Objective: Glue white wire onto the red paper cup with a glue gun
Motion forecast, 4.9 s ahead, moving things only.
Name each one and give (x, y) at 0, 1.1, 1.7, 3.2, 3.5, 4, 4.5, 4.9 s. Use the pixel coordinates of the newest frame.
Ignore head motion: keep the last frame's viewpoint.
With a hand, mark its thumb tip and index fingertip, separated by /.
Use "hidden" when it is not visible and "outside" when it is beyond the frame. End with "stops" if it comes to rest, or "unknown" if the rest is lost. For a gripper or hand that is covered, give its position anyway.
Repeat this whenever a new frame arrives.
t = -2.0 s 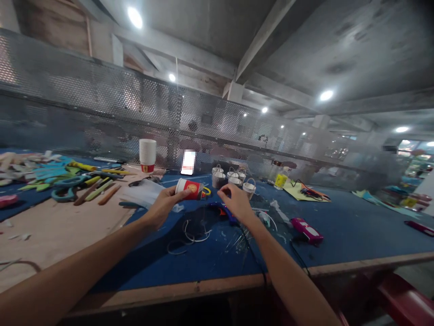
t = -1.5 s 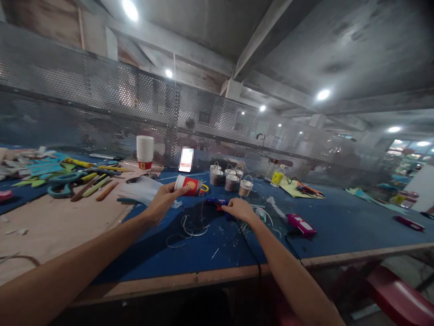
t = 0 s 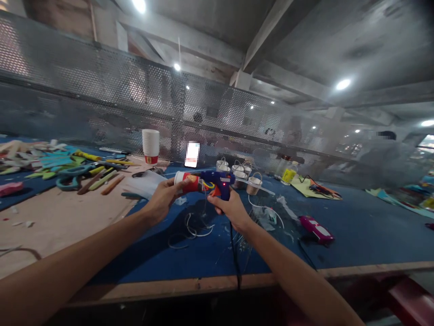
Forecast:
right hand: (210, 197)/(213, 193) (214, 195)/(217, 192) (214, 196)/(217, 192) (215, 195)/(219, 191) (215, 195)/(219, 192) (217, 193)/(220, 192) stops

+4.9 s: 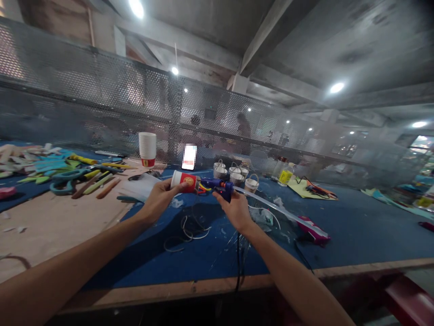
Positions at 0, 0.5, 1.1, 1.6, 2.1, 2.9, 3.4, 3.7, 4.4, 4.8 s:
red paper cup: (184, 182) (186, 183) (187, 182) (185, 182) (182, 180) (180, 180) (181, 183) (185, 185) (191, 191) (193, 195)
blue glue gun: (220, 188) (221, 187) (222, 186) (221, 187) (221, 187) (220, 195) (219, 205) (214, 206) stops
left hand: (190, 185)/(191, 183) (191, 186)/(191, 187) (192, 187)/(189, 191) (190, 185)/(190, 187) (187, 182)/(188, 183) (183, 179)/(185, 180) (186, 182)/(186, 182) (189, 183)/(191, 183) (194, 190)/(196, 193) (198, 194)/(200, 196)
right hand: (215, 193)/(218, 193) (215, 193)/(219, 191) (216, 193)/(220, 190) (215, 194)/(218, 192) (213, 194)/(218, 203) (219, 199)/(231, 207) (221, 204)/(229, 206) (208, 198)/(209, 195) (209, 190)/(209, 192) (210, 190)/(211, 191)

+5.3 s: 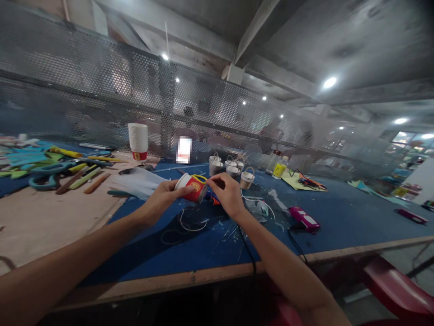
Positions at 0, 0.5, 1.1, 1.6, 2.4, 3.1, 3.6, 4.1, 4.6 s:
right hand: (209, 181)/(209, 182) (210, 180)/(211, 182) (210, 180)/(210, 183) (208, 181)/(209, 184) (207, 182)/(208, 185) (206, 183)/(208, 186) (206, 183)/(208, 187) (216, 175)/(205, 179) (198, 192)/(202, 178)

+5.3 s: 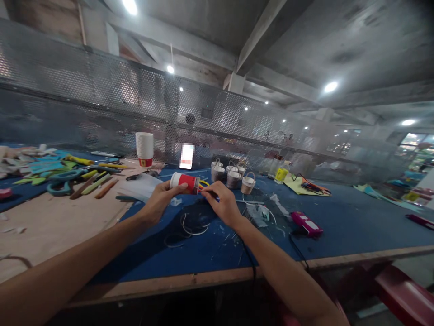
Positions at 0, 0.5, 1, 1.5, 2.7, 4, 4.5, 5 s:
red paper cup: (184, 183) (190, 191) (193, 193) (193, 194) (192, 197) (184, 184) (181, 182) (174, 182)
blue glue gun: (211, 199) (211, 199) (211, 199) (211, 199) (211, 199) (220, 206) (220, 197) (215, 171)
left hand: (189, 185)/(191, 186) (196, 194)/(196, 196) (197, 196)/(198, 198) (196, 196)/(196, 198) (197, 202)/(196, 203) (188, 185)/(189, 187) (186, 183)/(186, 184) (179, 181)/(179, 185)
right hand: (204, 194)/(202, 193) (208, 190)/(205, 189) (208, 189)/(209, 190) (209, 188)/(210, 189) (205, 195)/(208, 196) (219, 198)/(227, 202) (223, 202)/(232, 208) (219, 183)/(219, 183)

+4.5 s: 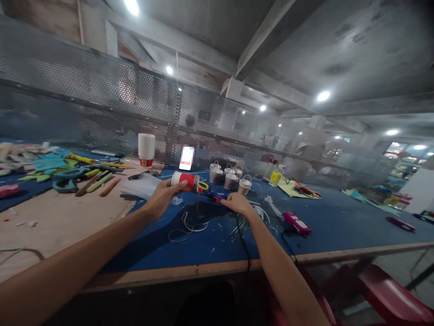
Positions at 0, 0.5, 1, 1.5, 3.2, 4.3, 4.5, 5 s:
blue glue gun: (220, 197) (218, 173) (216, 182) (215, 187) (212, 193) stops
right hand: (221, 201)/(230, 207) (219, 183)/(219, 184) (214, 193)/(212, 194) (210, 197)/(211, 197) (209, 201)/(214, 200) stops

